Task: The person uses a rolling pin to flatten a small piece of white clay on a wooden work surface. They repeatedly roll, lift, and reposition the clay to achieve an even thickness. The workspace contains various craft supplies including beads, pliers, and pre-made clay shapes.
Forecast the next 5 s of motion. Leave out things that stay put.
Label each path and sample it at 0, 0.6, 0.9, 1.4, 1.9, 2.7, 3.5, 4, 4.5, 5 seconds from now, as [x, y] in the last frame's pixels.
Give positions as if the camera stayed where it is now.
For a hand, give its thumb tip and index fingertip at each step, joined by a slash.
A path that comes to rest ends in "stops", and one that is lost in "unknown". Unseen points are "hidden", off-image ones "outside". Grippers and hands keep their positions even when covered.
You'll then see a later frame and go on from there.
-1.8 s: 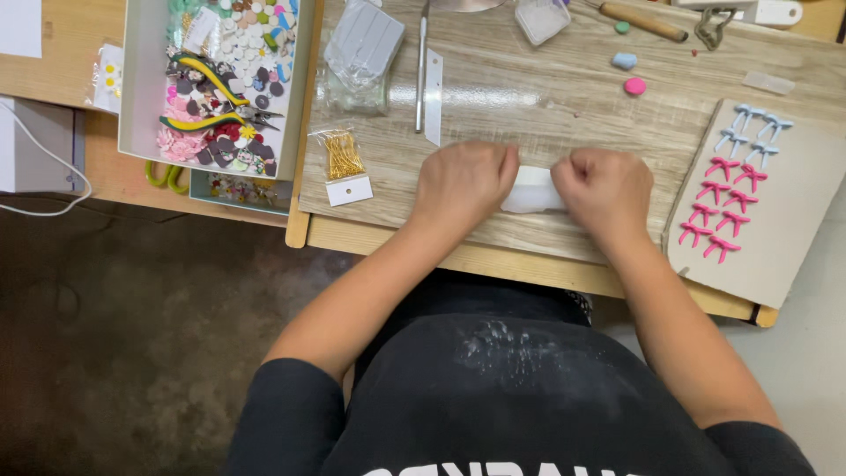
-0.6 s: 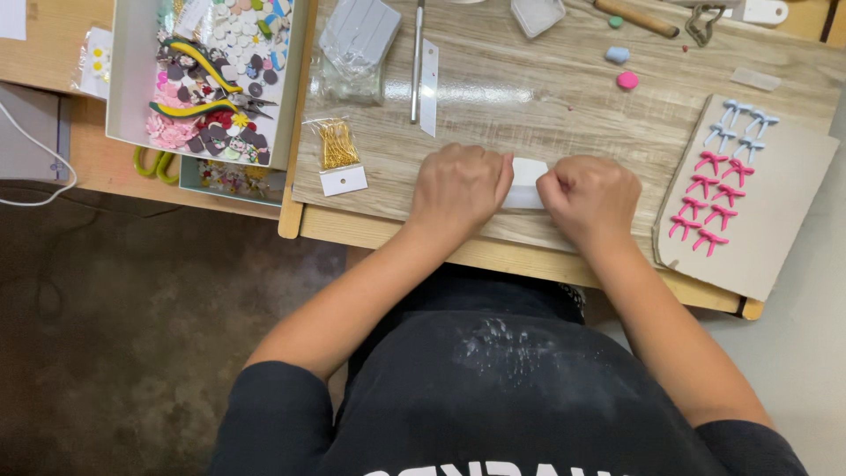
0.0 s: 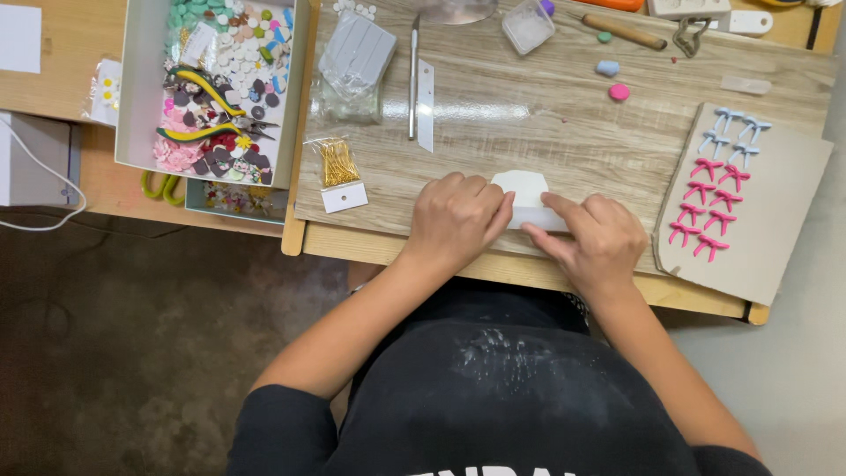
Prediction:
translucent white rolling pin: [531, 218] [528, 260] [523, 257] [520, 256] [521, 257] [525, 247] [527, 220] [528, 202] [527, 185] [528, 185]
piece of white clay: [521, 193] [536, 199] [536, 199] [533, 196] [516, 211] [529, 205] stops
left hand: [508, 198]/[488, 210] [538, 176]/[539, 178] [542, 169]/[542, 173] [537, 203]/[548, 174] [514, 210]/[520, 206] [513, 180]/[509, 165] [502, 187]/[487, 208] [500, 153]/[486, 175] [499, 119]/[490, 136] [506, 118]/[490, 140]
right hand: [531, 220]/[550, 204] [538, 266]/[545, 246] [537, 263]/[546, 243] [539, 262]/[547, 242] [539, 263]/[546, 241] [549, 253]/[560, 229] [551, 173]/[576, 217] [559, 140]/[579, 183] [566, 104]/[577, 145] [563, 108]/[580, 148]

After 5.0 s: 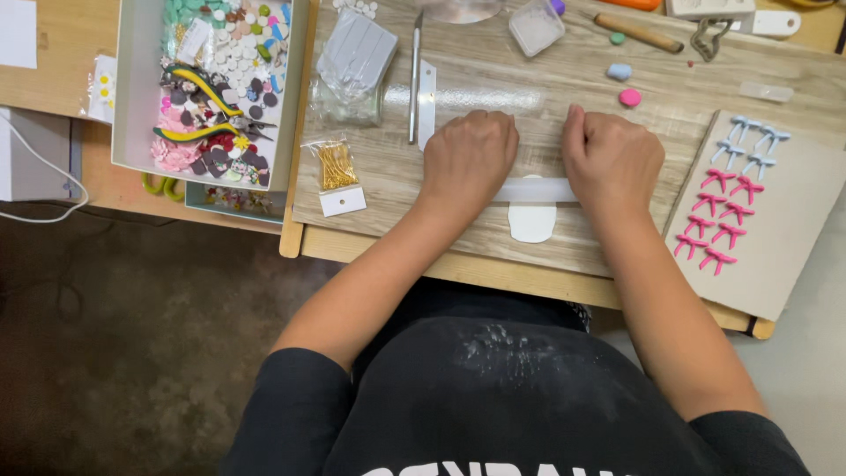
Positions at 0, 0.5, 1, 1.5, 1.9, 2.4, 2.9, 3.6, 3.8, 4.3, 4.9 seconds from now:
translucent white rolling pin: [534, 190] [535, 222] [541, 213] [552, 185] [570, 154] [617, 198] [622, 172] [533, 226] [535, 227] [536, 223] [538, 194]
left hand: [512, 122]/[495, 143] [514, 181]/[497, 201] [515, 164]/[498, 181] [554, 147]/[530, 163] [519, 187]/[524, 172] [552, 196]/[539, 192] [520, 206]/[524, 184] [496, 195]/[466, 209] [500, 195]/[473, 210] [505, 180]/[487, 199] [503, 129]/[490, 150]
right hand: [574, 111]/[589, 152] [571, 167]/[587, 213] [581, 234]/[582, 214] [581, 202]/[591, 152] [639, 188]/[637, 162] [676, 240]/[670, 222] [676, 220]/[670, 209] [559, 240]/[570, 211] [561, 241]/[588, 214] [597, 167]/[610, 217] [607, 115]/[617, 163]

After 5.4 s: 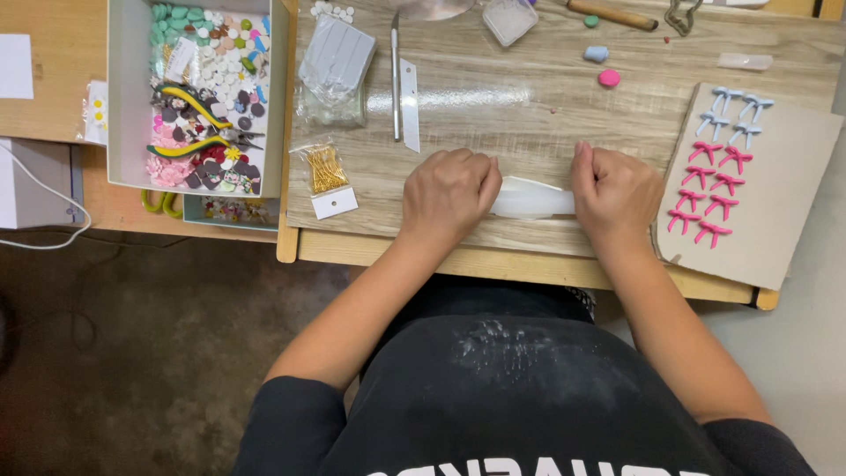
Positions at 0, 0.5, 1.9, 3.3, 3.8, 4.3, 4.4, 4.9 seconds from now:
translucent white rolling pin: [529, 202] [529, 214] [523, 185] [537, 146] [602, 119] [614, 126] [611, 126] [595, 133]
piece of white clay: [527, 197] [533, 206] [527, 187] [538, 207] [515, 220] [525, 205] [531, 210] [522, 193]
left hand: [491, 164]/[475, 187] [495, 186]/[476, 206] [457, 203]/[456, 187] [522, 242]/[524, 235] [514, 194]/[516, 176] [533, 177]/[543, 162] [539, 201]/[546, 178] [540, 226]/[558, 178]
right hand: [584, 144]/[598, 191] [576, 173]/[589, 214] [570, 218]/[581, 192] [567, 211]/[563, 198] [615, 195]/[617, 182] [629, 199]/[635, 183] [628, 199]/[633, 183] [619, 201]/[630, 182]

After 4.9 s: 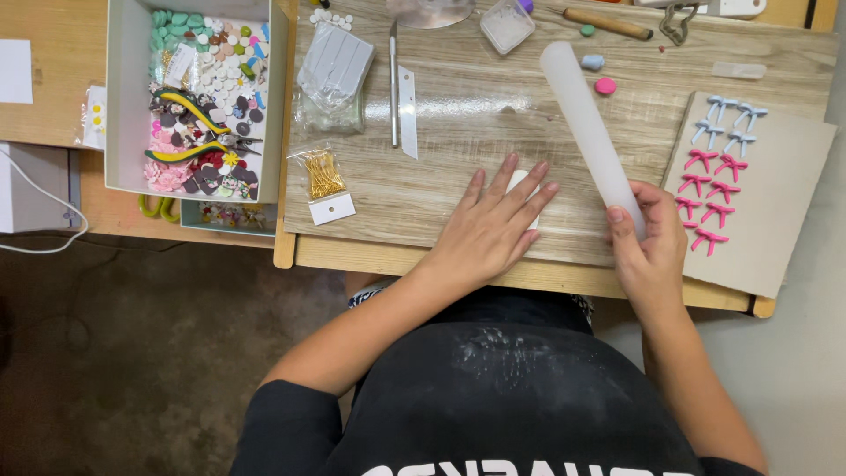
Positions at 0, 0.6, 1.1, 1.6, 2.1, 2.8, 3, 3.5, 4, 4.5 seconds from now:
translucent white rolling pin: [594, 140] [510, 229] [513, 231] [515, 211] [515, 196] [516, 186] [517, 202] [515, 228] stops
left hand: [538, 231]/[556, 184] [467, 216]/[466, 205] [483, 197]/[460, 212] [481, 159]/[466, 179] [481, 130]/[466, 152] [488, 109]/[469, 132] [489, 147]/[471, 161] [494, 204]/[471, 216] stops
right hand: [617, 207]/[628, 189] [551, 247]/[557, 220] [556, 212]/[578, 252] [561, 150]/[582, 201] [570, 118]/[585, 166] [572, 102]/[586, 147] [570, 139]/[581, 183] [573, 201]/[571, 195] [549, 193]/[555, 193] [549, 191]/[557, 193]

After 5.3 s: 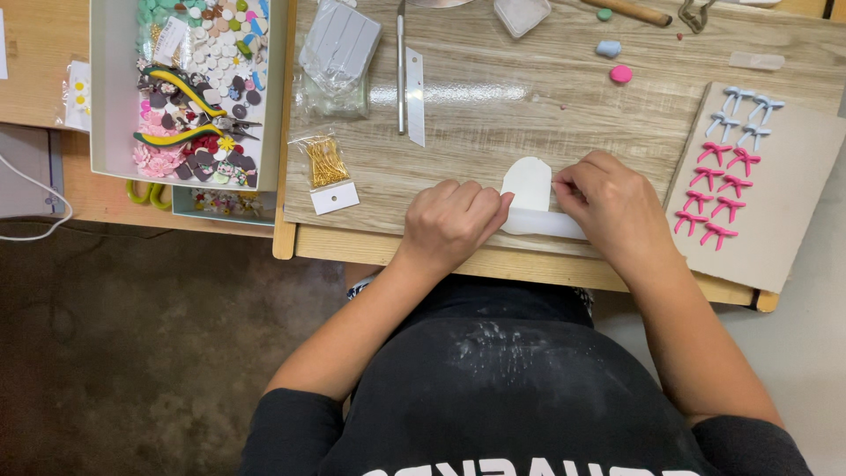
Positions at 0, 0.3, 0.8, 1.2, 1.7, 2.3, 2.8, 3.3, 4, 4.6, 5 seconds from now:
translucent white rolling pin: [526, 221] [525, 221] [525, 221] [525, 222] [525, 222] [527, 221] [523, 221] [526, 180] [524, 210] [525, 225] [529, 182]
left hand: [504, 196]/[483, 211] [503, 197]/[483, 211] [502, 196]/[481, 211] [502, 197]/[482, 212] [502, 196]/[481, 213] [507, 189]/[478, 213] [493, 189]/[476, 204] [493, 99]/[483, 121] [498, 168]/[478, 183] [501, 200]/[483, 210] [499, 105]/[486, 122]
right hand: [561, 182]/[565, 185] [558, 182]/[567, 186] [562, 175]/[571, 177] [557, 181]/[565, 184] [567, 170]/[581, 168] [668, 160]/[649, 151] [554, 205]/[580, 233] [576, 115]/[590, 147] [560, 178]/[577, 215] [555, 205]/[579, 244] [567, 114]/[586, 152]

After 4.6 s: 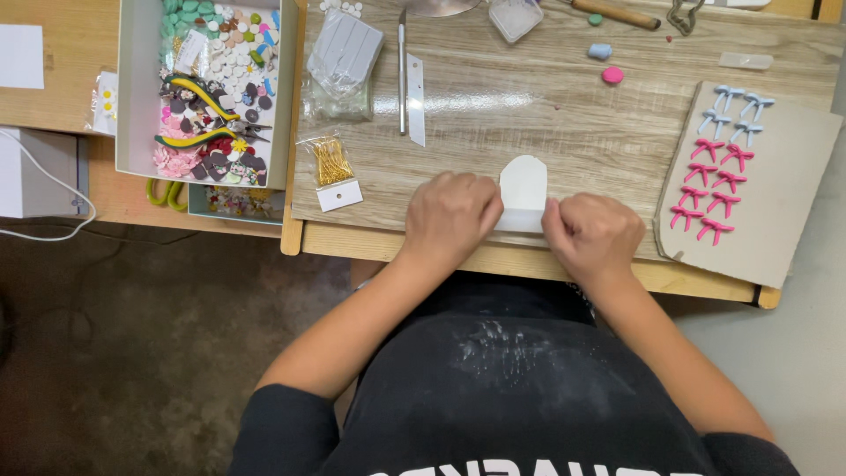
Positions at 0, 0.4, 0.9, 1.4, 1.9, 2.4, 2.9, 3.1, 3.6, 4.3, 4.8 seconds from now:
translucent white rolling pin: [522, 221] [526, 181] [527, 223] [531, 262] [556, 273] [633, 192] [619, 193] [617, 195] [607, 197] stops
left hand: [498, 196]/[481, 207] [495, 107]/[483, 124] [501, 205]/[486, 216] [518, 157]/[517, 146] [528, 174]/[521, 168] [523, 169]/[519, 166] [527, 199]/[522, 200] [522, 200]/[521, 201] [521, 209]/[519, 209] [516, 222]/[531, 191] [520, 181]/[532, 163]
right hand: [551, 202]/[575, 240] [561, 115]/[581, 151] [542, 226]/[557, 206] [561, 264]/[568, 241] [583, 274]/[601, 249] [620, 236]/[654, 226] [611, 236]/[646, 227] [609, 236]/[643, 226] [602, 237]/[633, 225] stops

